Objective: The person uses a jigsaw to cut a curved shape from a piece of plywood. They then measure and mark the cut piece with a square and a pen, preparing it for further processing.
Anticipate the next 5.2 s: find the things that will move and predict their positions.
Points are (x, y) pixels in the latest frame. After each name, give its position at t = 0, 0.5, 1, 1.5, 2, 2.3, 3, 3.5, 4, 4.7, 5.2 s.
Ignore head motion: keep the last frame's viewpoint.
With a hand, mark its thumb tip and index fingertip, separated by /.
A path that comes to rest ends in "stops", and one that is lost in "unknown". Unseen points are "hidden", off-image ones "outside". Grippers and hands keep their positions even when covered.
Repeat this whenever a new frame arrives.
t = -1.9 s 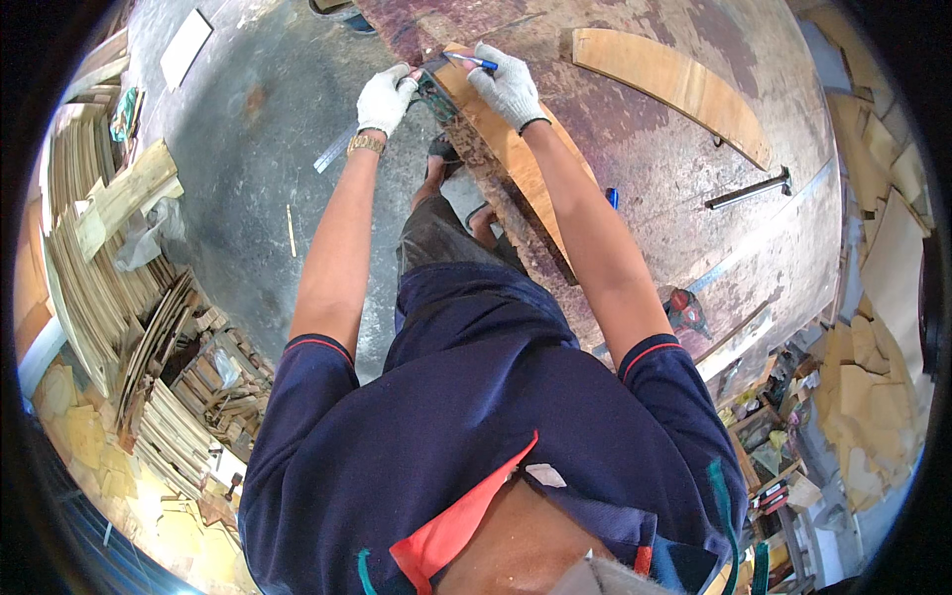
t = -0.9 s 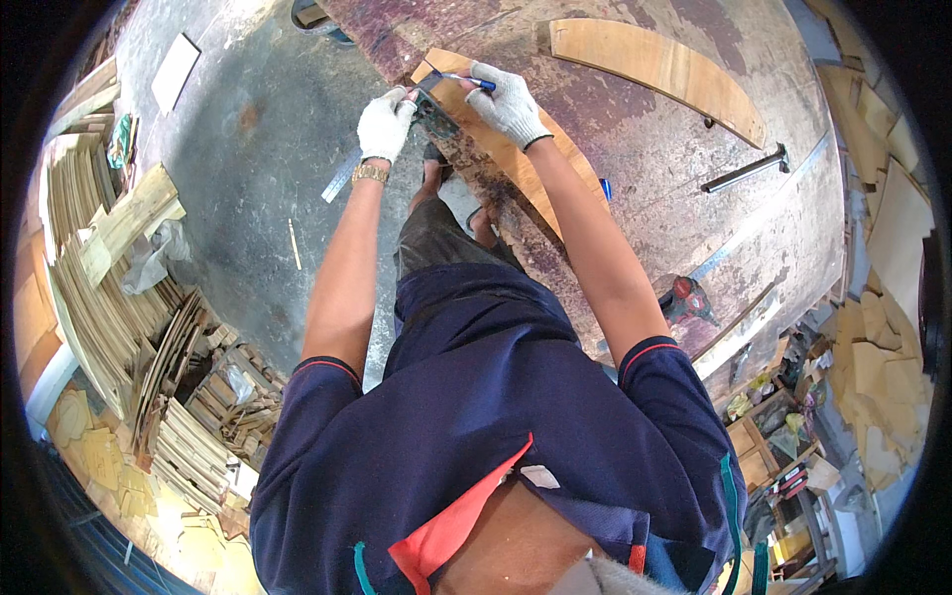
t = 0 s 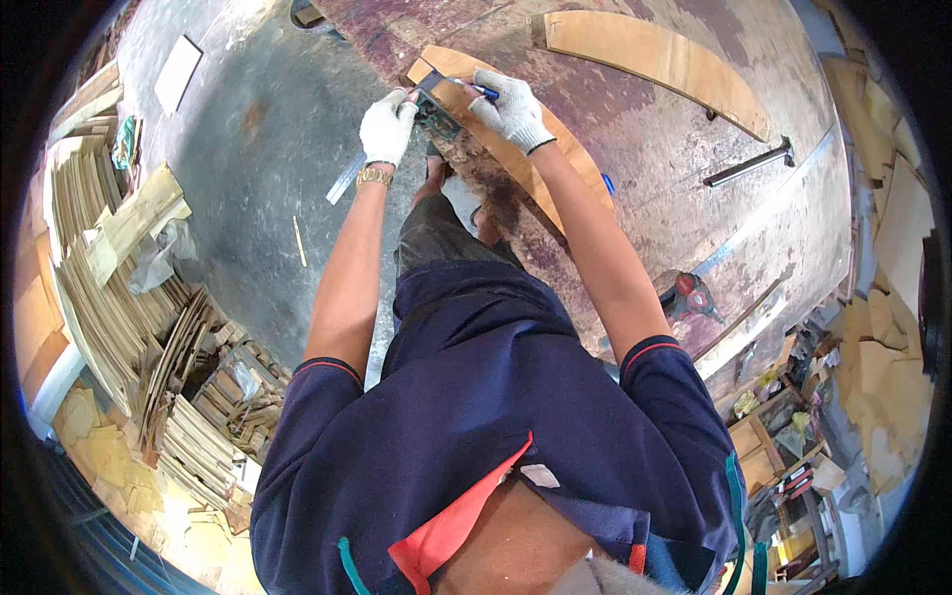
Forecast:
curved plywood piece: (513, 150) (513, 150) (513, 150) (513, 150) (513, 150) (513, 150) (513, 150) (513, 150) (513, 150) (556, 152) (492, 115)
combination square: (416, 97) (427, 106) (432, 111) (438, 117) (441, 118) (443, 119) (456, 132) (465, 142) (477, 153) (498, 164) (431, 111)
blue and white pen: (474, 88) (479, 92) (486, 101) (492, 108) (495, 112) (496, 115) (510, 127) (519, 138) (529, 149) (626, 196) (559, 182)
left hand: (413, 96)/(409, 93) (424, 105)/(420, 105) (430, 110)/(426, 110) (435, 116)/(428, 113) (438, 118)/(434, 117) (441, 120)/(434, 118) (455, 133)/(448, 132) (466, 141)/(459, 140) (478, 152)/(471, 152) (494, 163)/(487, 161) (429, 107)/(422, 103)
right hand: (466, 94)/(471, 88) (471, 98)/(476, 93) (478, 106)/(478, 97) (482, 113)/(485, 105) (484, 114)/(487, 108) (486, 118)/(490, 111) (501, 130)/(504, 124) (511, 140)/(513, 136) (524, 153)/(524, 145) (629, 185)/(637, 174) (514, 209)/(549, 176)

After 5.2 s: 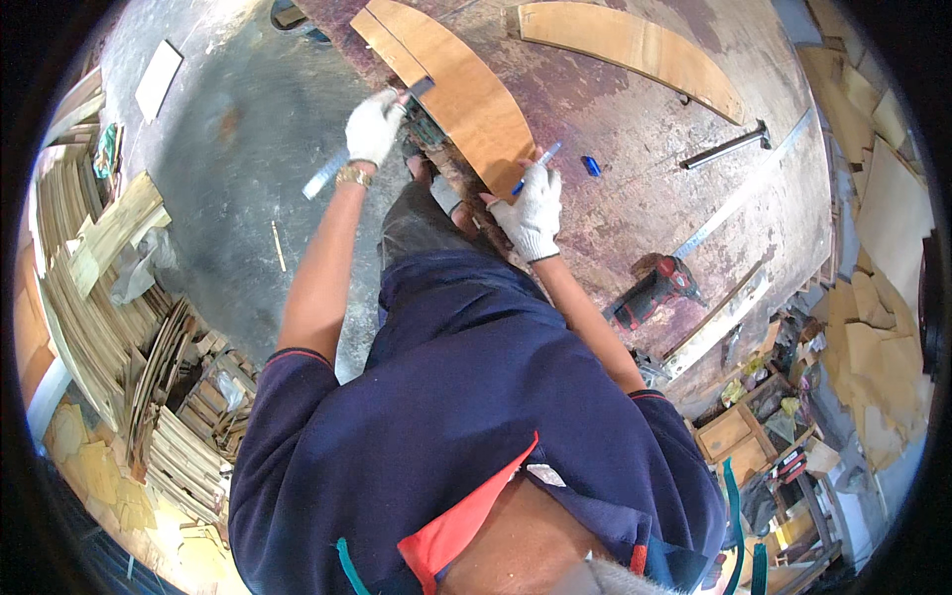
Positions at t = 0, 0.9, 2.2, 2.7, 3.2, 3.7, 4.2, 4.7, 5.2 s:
curved plywood piece: (467, 98) (457, 75) stops
combination square: (408, 104) (388, 85) (406, 95) (409, 97) (414, 104) (422, 114) (435, 127) (447, 144) (455, 156)
blue and white pen: (535, 170) (447, 56) (460, 86) (460, 89) (469, 98) (477, 111) (490, 125) (503, 146) (512, 160)
left hand: (406, 100)/(399, 97) (385, 83)/(378, 74) (402, 97)/(395, 92) (403, 98)/(397, 94) (409, 106)/(404, 102) (417, 116)/(412, 112) (431, 127)/(426, 126) (444, 144)/(439, 141) (451, 156)/(446, 151)
right hand: (492, 198)/(525, 164) (433, 54)/(435, 61) (448, 83)/(453, 83) (448, 90)/(452, 88) (456, 96)/(458, 93) (464, 108)/(470, 108) (478, 121)/(480, 119) (493, 140)/(493, 137) (502, 154)/(501, 151)

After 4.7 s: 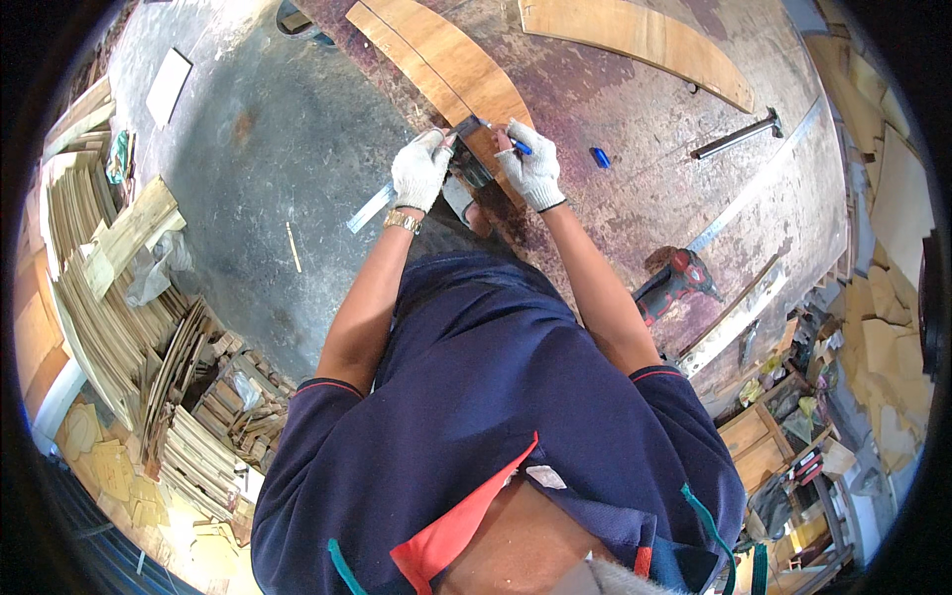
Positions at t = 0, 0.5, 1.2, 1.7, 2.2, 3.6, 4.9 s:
curved plywood piece: (464, 71) (464, 71) (464, 71) (449, 64) (420, 33) stops
combination square: (454, 140) (463, 151) (478, 171) (457, 144) (424, 104) (434, 108) (448, 124)
blue and white pen: (510, 140) (521, 154) (535, 176) (533, 153) (489, 85) (495, 95) (507, 102)
left hand: (451, 140)/(447, 137) (459, 151)/(454, 147) (476, 171)/(472, 165) (456, 144)/(450, 138) (423, 103)/(418, 99) (429, 107)/(424, 103) (442, 125)/(437, 120)
right hand: (500, 134)/(501, 132) (510, 148)/(509, 145) (525, 169)/(521, 164) (526, 151)/(526, 136) (469, 80)/(468, 82) (479, 95)/(476, 91) (491, 100)/(485, 100)

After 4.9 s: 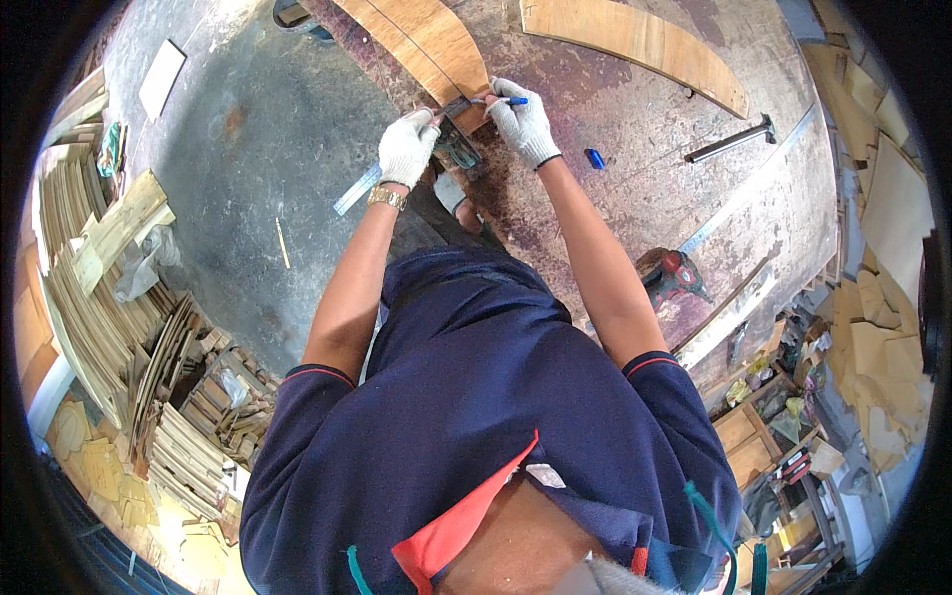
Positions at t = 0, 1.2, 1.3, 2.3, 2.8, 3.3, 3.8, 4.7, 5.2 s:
curved plywood piece: (424, 31) (424, 31) (424, 31) (424, 31) (388, 16) (436, 18) (482, 14) outside outside
curved plywood piece with holes: (647, 39) (647, 39) (647, 39) (647, 39) (647, 39) (647, 39) (647, 39) (638, 41) (486, 42)
combination square: (443, 122) (455, 145) (455, 145) (455, 146) (344, 192) (273, 229) (256, 244) (282, 237) (334, 168)
blue and white pen: (503, 101) (509, 112) (509, 112) (530, 112) (493, 72) hidden hidden (653, 14) (484, 15)
left hand: (437, 123)/(432, 117) (452, 149)/(445, 142) (452, 150)/(445, 143) (447, 148)/(442, 139) (333, 195)/(331, 191) (266, 249)/(269, 245) (256, 251)/(260, 245) (267, 241)/(278, 237) (311, 162)/(311, 159)
right hand: (487, 99)/(481, 99) (496, 114)/(481, 108) (497, 114)/(482, 108) (516, 105)/(508, 95) (442, 101)/(498, 50) (471, 113)/(506, 88) (479, 112)/(499, 113) (630, 64)/(642, 15) (477, 76)/(482, 18)

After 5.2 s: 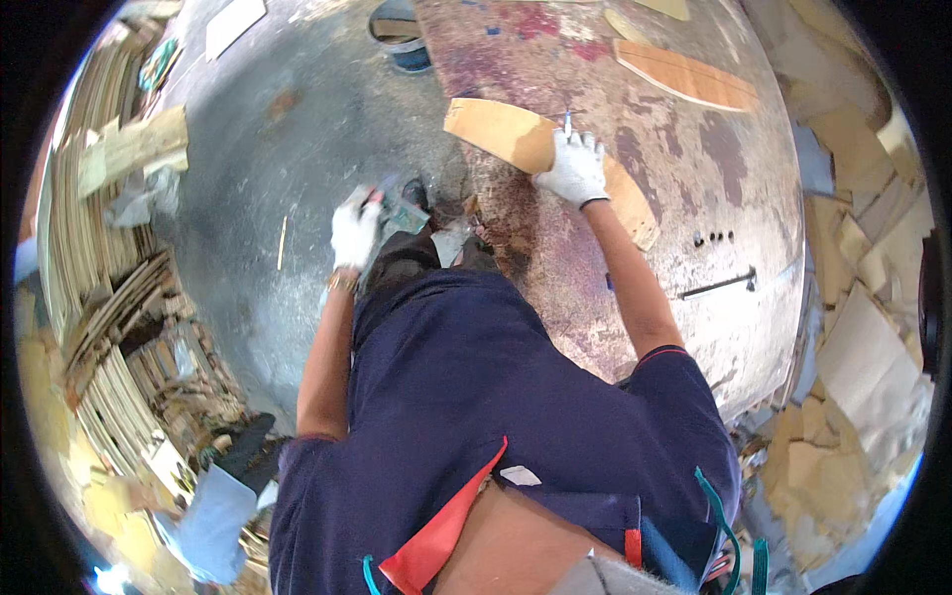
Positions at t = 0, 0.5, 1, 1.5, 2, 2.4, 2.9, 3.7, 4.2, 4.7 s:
curved plywood piece with holes: (562, 155) (536, 143) (536, 143) (536, 143) (536, 143) (518, 146) (511, 110) stops
combination square: (393, 211) (423, 144) (420, 143) (416, 142) (416, 143) (394, 169) (446, 196) (513, 228) (511, 235) (488, 243)
blue and white pen: (567, 126) (478, 91) (455, 101) (449, 103) (451, 107) (566, 156) (541, 151) (565, 216) (572, 214) (537, 245)
left hand: (375, 197)/(373, 193) (415, 146)/(408, 125) (413, 147)/(409, 136) (410, 146)/(403, 134) (408, 147)/(404, 131) (380, 166)/(378, 154) (441, 187)/(441, 174) (509, 228)/(502, 217) (507, 224)/(500, 218) (486, 214)/(506, 223)
right hand: (540, 178)/(563, 128) (469, 87)/(456, 87) (440, 108)/(441, 106) (434, 110)/(436, 108) (438, 113)/(439, 109) (537, 168)/(559, 126) (499, 165)/(552, 134) (552, 206)/(545, 203) (560, 203)/(553, 201) (521, 241)/(522, 222)

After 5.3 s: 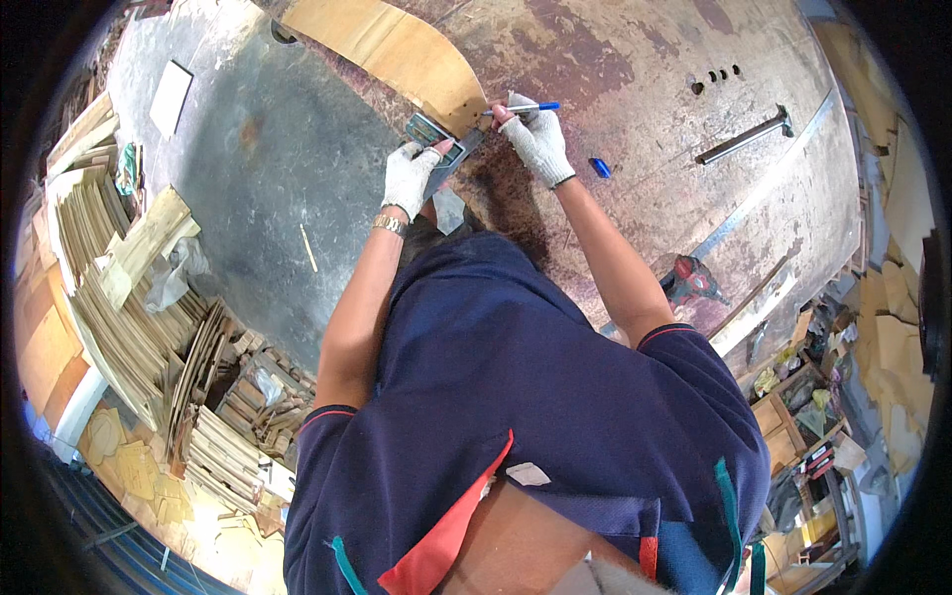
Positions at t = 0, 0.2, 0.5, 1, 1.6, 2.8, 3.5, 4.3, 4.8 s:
curved plywood piece with holes: (399, 46) (399, 46) (399, 46) (399, 46) (399, 46) (506, 57) (559, 84) (526, 85) (526, 85)
combination square: (443, 153) (441, 146) (444, 147) (446, 148) (446, 150) (368, 167) (343, 142) (377, 105) (384, 104)
blue and white pen: (522, 109) (516, 110) (519, 116) (517, 117) (512, 123) hidden (522, 43) (426, 37) (404, 51)
left hand: (447, 143)/(439, 156) (442, 135)/(430, 151) (449, 137)/(430, 153) (455, 139)/(431, 157) (455, 139)/(432, 158) (366, 173)/(375, 172) (345, 141)/(355, 144) (371, 107)/(360, 94) (373, 108)/(366, 93)
right hand: (493, 111)/(491, 108) (488, 113)/(494, 114) (493, 118)/(500, 118) (493, 119)/(498, 121) (488, 126)/(498, 121) (518, 120)/(516, 117) (487, 110)/(509, 61) (404, 45)/(408, 54) (383, 63)/(391, 60)

